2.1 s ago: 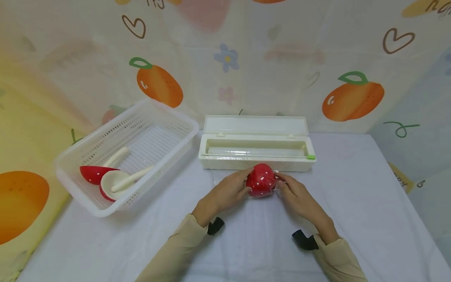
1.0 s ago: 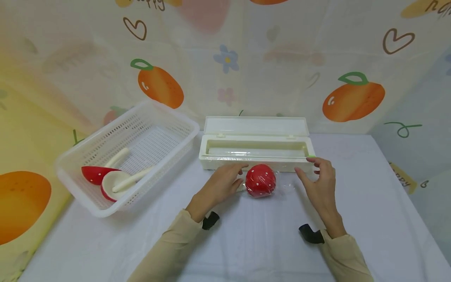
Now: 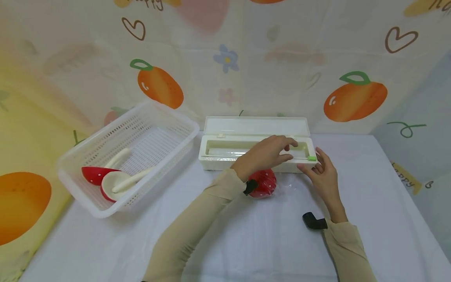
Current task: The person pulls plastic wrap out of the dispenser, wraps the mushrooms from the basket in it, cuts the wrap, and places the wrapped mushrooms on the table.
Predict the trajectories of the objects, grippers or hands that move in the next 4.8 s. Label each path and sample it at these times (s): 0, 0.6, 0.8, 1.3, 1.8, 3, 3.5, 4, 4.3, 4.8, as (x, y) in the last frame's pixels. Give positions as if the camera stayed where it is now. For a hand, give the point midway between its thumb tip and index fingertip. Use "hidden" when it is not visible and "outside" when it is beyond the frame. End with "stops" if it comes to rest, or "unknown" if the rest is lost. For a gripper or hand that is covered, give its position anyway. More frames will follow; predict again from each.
green cutter slider: (312, 158) (312, 158) (314, 157) (310, 158) (290, 158) (229, 156) (218, 155) (206, 155) (217, 156) (250, 156)
left hand: (289, 153) (304, 154) (308, 156) (303, 158) (285, 159) (224, 157) (214, 157) (198, 156) (213, 156) (245, 158)

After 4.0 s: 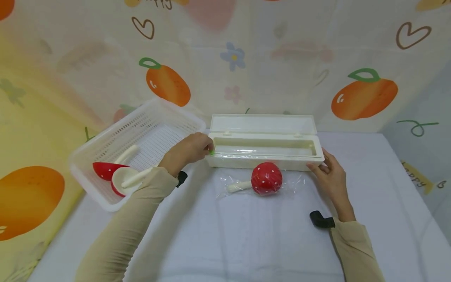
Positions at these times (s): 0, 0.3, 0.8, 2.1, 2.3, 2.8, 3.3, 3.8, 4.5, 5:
green cutter slider: (212, 153) (224, 154) (257, 154) (312, 157) (313, 156) stops
left hand: (205, 153) (219, 154) (251, 155) (306, 155) (305, 157) (304, 157) (262, 152) (236, 159) (241, 169) (243, 187)
right hand: (309, 155) (309, 156) (309, 156) (309, 156) (309, 156) (310, 157) (308, 157) (302, 166) (290, 169) (283, 177)

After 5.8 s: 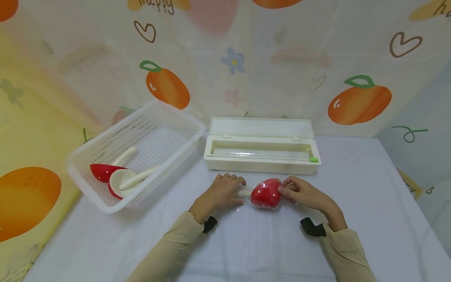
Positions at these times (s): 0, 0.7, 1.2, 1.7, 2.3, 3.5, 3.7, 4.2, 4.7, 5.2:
red-capped toy mushroom: (263, 193) (262, 189) (262, 186) (273, 188) (290, 191) (342, 173) (348, 172) stops
clear plastic wrap sheet: (261, 195) (258, 191) (258, 189) (268, 192) (285, 194) (338, 176) (351, 176) stops
left hand: (240, 193) (245, 193) (235, 189) (238, 196) (241, 193) (228, 172) (225, 163) (222, 156) stops
right hand: (275, 189) (271, 184) (269, 183) (281, 186) (300, 185) (359, 165) (356, 162) (314, 154) (286, 159) (285, 160)

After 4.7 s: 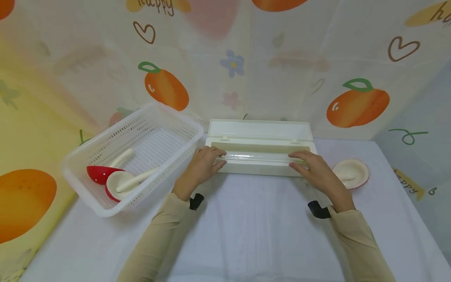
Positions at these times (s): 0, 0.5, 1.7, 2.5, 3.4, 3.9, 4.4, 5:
left hand: (222, 159) (222, 159) (220, 154) (219, 151) (216, 148) (214, 148) (211, 149) (209, 151)
right hand: (285, 161) (284, 162) (290, 155) (295, 156) (301, 155) (305, 157) (309, 160) (315, 164)

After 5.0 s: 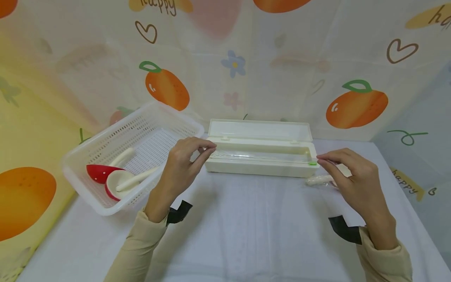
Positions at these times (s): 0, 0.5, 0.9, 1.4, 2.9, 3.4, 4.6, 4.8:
clear plastic wrap sheet: (264, 156) (265, 159) (265, 166) (263, 180) (260, 201) (259, 203) stops
left hand: (210, 150) (206, 157) (203, 168) (200, 193) (206, 237) (208, 242) (207, 245) (203, 235)
right hand: (315, 164) (322, 173) (325, 188) (323, 211) (303, 252) (296, 249) (298, 242) (299, 242)

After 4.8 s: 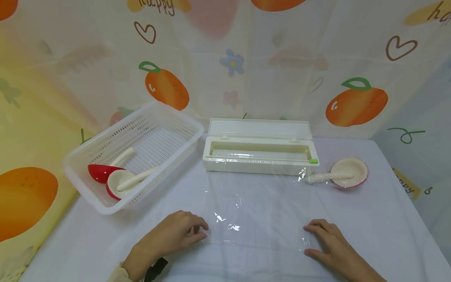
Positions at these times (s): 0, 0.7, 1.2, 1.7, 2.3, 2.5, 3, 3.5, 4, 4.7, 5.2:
red-capped toy mushroom: (125, 185) (125, 185) (125, 185) (126, 182) (130, 182) (130, 181) (133, 177) (134, 169) (130, 172) (150, 177) (183, 184)
left hand: (203, 234) (163, 196) (138, 180) (132, 178) (134, 179) (135, 179) (133, 175) (131, 167) (127, 170) (151, 177) (184, 185)

